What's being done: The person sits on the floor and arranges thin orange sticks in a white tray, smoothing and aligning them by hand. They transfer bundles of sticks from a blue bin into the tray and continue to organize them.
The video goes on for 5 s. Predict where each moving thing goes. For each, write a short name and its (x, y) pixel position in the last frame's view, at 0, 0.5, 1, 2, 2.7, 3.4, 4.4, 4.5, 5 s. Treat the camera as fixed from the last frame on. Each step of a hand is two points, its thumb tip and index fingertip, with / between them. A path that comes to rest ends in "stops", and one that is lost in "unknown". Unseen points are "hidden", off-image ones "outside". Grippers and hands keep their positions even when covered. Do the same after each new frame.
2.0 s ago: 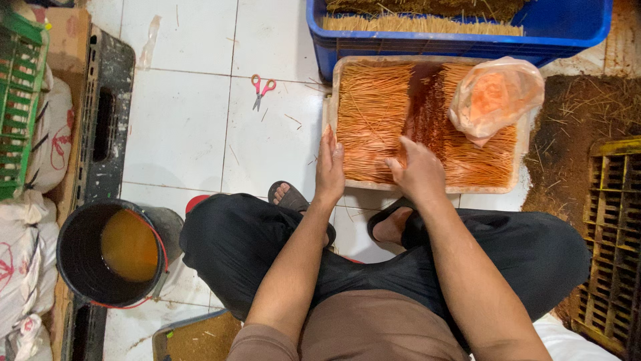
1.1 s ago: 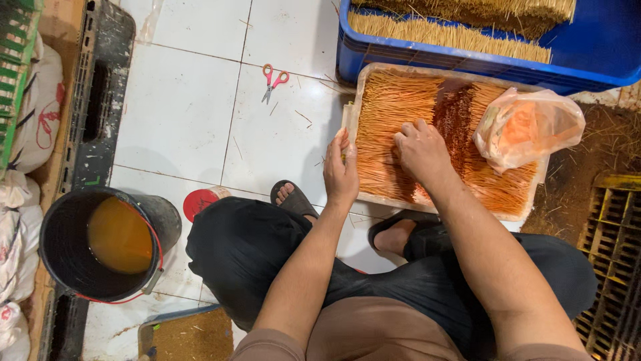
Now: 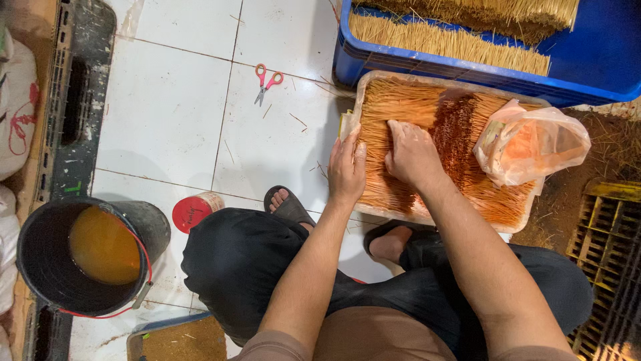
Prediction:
left hand: (361, 146)/(357, 129) (361, 147)/(356, 131) (363, 146)/(354, 129) (390, 165)/(387, 149) (395, 180)/(393, 161) (400, 170)/(400, 144) (396, 200)/(393, 181) (398, 202)/(396, 177) (404, 205)/(407, 169)
right hand: (392, 149)/(394, 119) (385, 157)/(392, 119) (410, 151)/(400, 142) (402, 155)/(396, 149) (520, 151)/(513, 149) (489, 155)/(489, 151) (379, 140)/(378, 138) (380, 136)/(378, 132) (433, 150)/(429, 148)

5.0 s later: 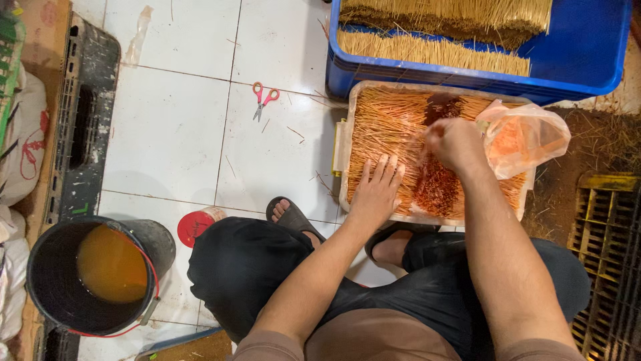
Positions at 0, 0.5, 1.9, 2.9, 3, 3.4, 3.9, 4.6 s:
left hand: (400, 200)/(401, 165) (398, 203)/(400, 167) (391, 162)/(387, 164) (394, 200)/(393, 179) (393, 199)/(392, 180) (363, 136)/(353, 118) (370, 142)/(355, 119) (374, 153)/(358, 128)
right hand: (424, 144)/(420, 143) (404, 137)/(402, 141) (384, 150)/(388, 140) (391, 157)/(376, 131) (394, 150)/(377, 125) (401, 131)/(394, 119) (361, 170)/(366, 141) (451, 112)/(436, 113)

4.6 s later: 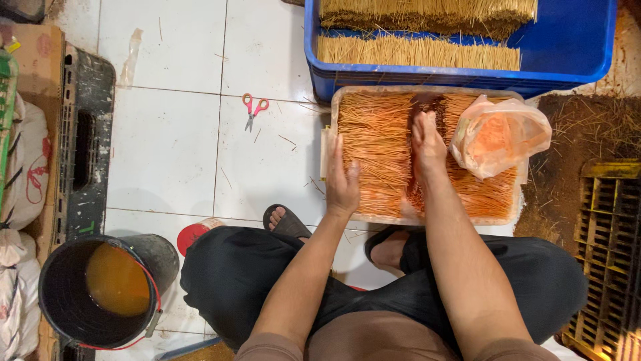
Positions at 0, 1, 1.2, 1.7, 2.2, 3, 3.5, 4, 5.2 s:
pile of thin orange sticks: (375, 152) (359, 200) (359, 200) (359, 200) (380, 164) (379, 161) (379, 166) (376, 162) (377, 157)
left hand: (356, 160)/(340, 135) (83, 305)/(44, 305) outside (237, 177)/(218, 153) (366, 166)/(350, 141) (342, 181)/(329, 159) (353, 206)/(335, 182) (350, 196)/(332, 170) (352, 183)/(359, 160)
right hand: (431, 114)/(420, 115) (144, 220)/(155, 187) (73, 304)/(82, 265) (364, 108)/(360, 99) (425, 155)/(406, 150) (406, 182)/(425, 167) (370, 203)/(371, 188) (370, 206)/(369, 184) (367, 210)/(370, 190)

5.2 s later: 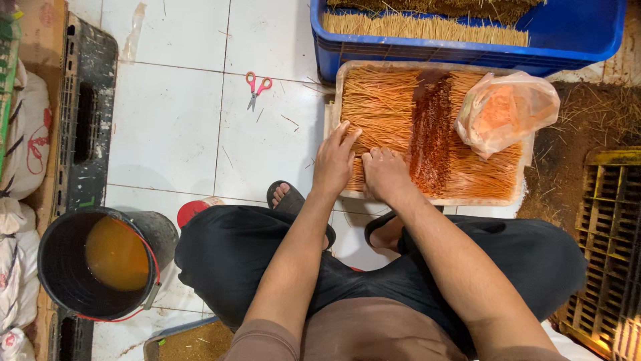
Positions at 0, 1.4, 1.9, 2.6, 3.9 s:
left hand: (352, 153)/(358, 128) (373, 221)/(381, 201) (373, 221)/(381, 198) (371, 220)/(373, 197) (372, 220)/(376, 196)
right hand: (366, 181)/(369, 162) (376, 197)/(371, 164) (384, 169)/(376, 145) (375, 173)/(375, 168) (375, 159)/(370, 139)

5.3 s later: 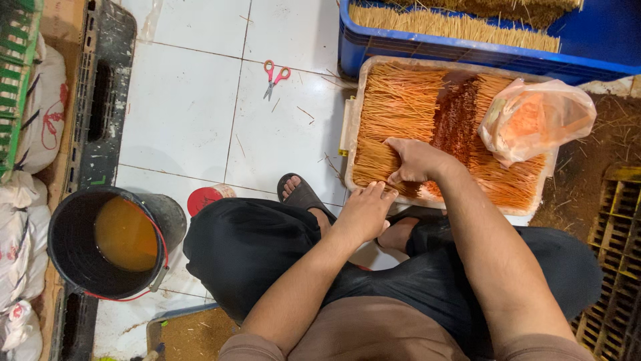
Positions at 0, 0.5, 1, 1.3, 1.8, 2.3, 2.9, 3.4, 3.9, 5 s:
left hand: (386, 224)/(392, 190) (365, 177)/(360, 160) (366, 174)/(352, 152) (368, 175)/(353, 151) (366, 173)/(352, 152) (370, 159)/(356, 134) (373, 156)/(359, 129) (378, 142)/(363, 118) (371, 126)/(355, 105) (365, 112)/(352, 93)
right hand: (390, 183)/(385, 143) (384, 179)/(390, 168) (392, 182)/(396, 180) (382, 193)/(387, 186) (389, 170)/(391, 160) (390, 167)/(389, 162) (393, 157)/(396, 154) (391, 146)/(394, 135) (394, 139)/(399, 135) (389, 128)/(388, 112)

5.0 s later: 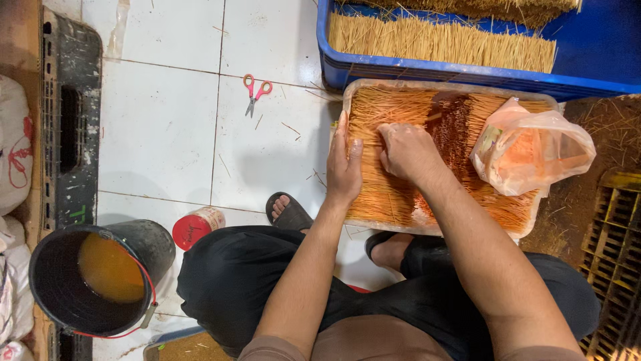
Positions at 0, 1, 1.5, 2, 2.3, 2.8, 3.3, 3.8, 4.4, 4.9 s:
left hand: (358, 139)/(343, 114) (351, 139)/(337, 114) (356, 139)/(340, 114) (359, 140)/(343, 115) (358, 140)/(343, 114) (351, 139)/(337, 115) (355, 146)/(341, 120) (346, 160)/(338, 135) (356, 159)/(347, 134) (355, 148)/(344, 121)
right hand: (384, 149)/(383, 130) (388, 133)/(391, 120) (389, 123)/(391, 112) (386, 120)/(391, 113) (386, 110)/(385, 99) (372, 144)/(377, 121) (361, 152)/(369, 125) (352, 186)/(356, 156) (449, 125)/(441, 126) (446, 96)/(434, 109)

